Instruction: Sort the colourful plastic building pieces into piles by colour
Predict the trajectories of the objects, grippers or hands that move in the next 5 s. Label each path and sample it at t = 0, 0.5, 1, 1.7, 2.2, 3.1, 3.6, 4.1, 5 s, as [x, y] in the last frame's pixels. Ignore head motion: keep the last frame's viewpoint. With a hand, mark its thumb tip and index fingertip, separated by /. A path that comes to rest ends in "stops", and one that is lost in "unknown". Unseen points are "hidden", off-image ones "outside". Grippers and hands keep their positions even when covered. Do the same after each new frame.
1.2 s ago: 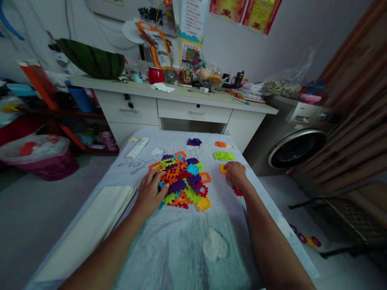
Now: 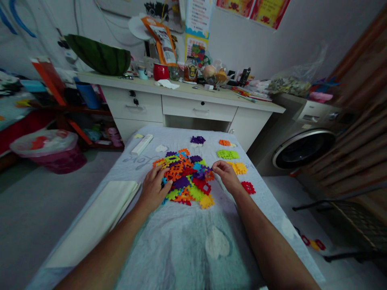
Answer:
purple open-frame piece: [202, 173] [202, 176] [229, 161] [239, 159] [201, 146] [197, 139] [197, 139] [197, 139] hidden
purple gear piece: [196, 159] [196, 159] [196, 159] [196, 159] [196, 159] [192, 158] [194, 156] [196, 154] [199, 139]
right hand: [212, 169]/[213, 170] [210, 180]/[204, 174] [230, 168]/[227, 159] [242, 166]/[240, 160] [207, 152]/[206, 152] [197, 158]/[195, 158] [195, 164]/[191, 163] [200, 151]/[202, 150] [199, 150]/[197, 149]

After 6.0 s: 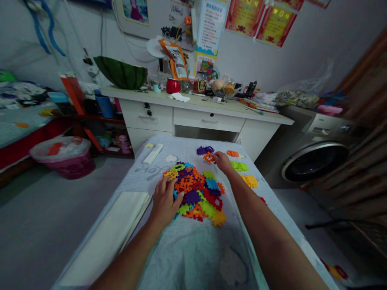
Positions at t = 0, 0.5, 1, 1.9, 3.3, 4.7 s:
orange square frame piece: [209, 158] [219, 153] [226, 150] stops
lime green gear piece: [209, 175] [209, 175] [209, 175] [208, 173] [247, 167] [246, 167]
light blue gear piece: [212, 184] [212, 184] [212, 184] [212, 184] [212, 184] [223, 171]

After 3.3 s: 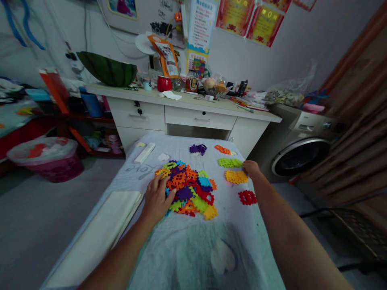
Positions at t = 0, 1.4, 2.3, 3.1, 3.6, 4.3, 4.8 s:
light blue gear piece: [204, 181] [214, 167] [257, 220] [257, 220] hidden hidden hidden
purple gear piece: [207, 188] [207, 188] [207, 188] [207, 188] [207, 188] [207, 169] [203, 156]
right hand: [240, 163]/[240, 163] [217, 165]/[218, 162] [263, 218]/[262, 218] [254, 225]/[253, 215] [222, 201]/[218, 192] [214, 170]/[211, 169] [207, 158]/[206, 157]

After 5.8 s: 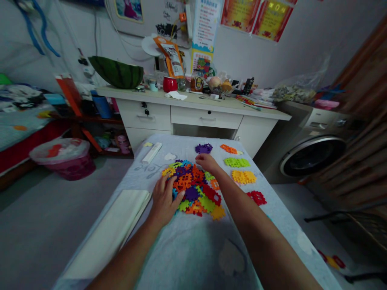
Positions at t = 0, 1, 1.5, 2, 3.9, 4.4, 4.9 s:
light blue frame piece: [187, 164] [222, 169] [272, 210] [274, 227] stops
orange square frame piece: [215, 184] [215, 184] [215, 184] [215, 184] [229, 163] [228, 155] [226, 148]
right hand: [197, 163]/[196, 162] [226, 169]/[226, 168] [280, 212]/[278, 208] [284, 235]/[276, 226] [233, 164]/[235, 164] unknown

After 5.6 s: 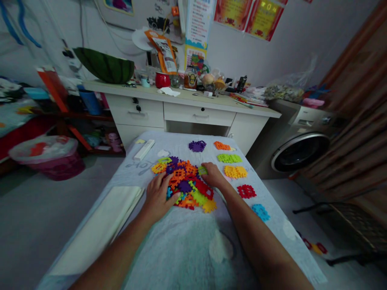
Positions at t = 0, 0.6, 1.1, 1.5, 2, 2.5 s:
lime green frame piece: [203, 171] [219, 156] stops
orange lattice piece: [191, 170] [191, 170] [191, 170] [192, 169] [205, 169] [233, 160]
left hand: [177, 191]/[173, 175] [178, 191]/[174, 175] [184, 207]/[175, 177] [182, 203]/[175, 176] stops
right hand: [203, 176]/[201, 166] [226, 155]/[221, 150] [204, 170]/[202, 166] [199, 173]/[194, 166] [211, 172]/[211, 169] [237, 163]/[237, 161]

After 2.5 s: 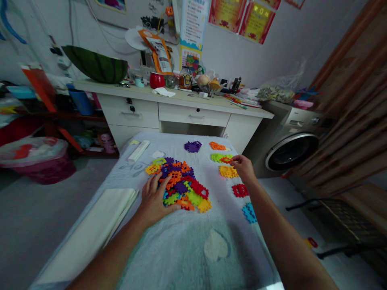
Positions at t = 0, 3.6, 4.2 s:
orange lattice piece: [227, 160] [222, 148] [222, 148]
left hand: [178, 203]/[171, 178] [177, 202]/[171, 177] [163, 188]/[165, 179]

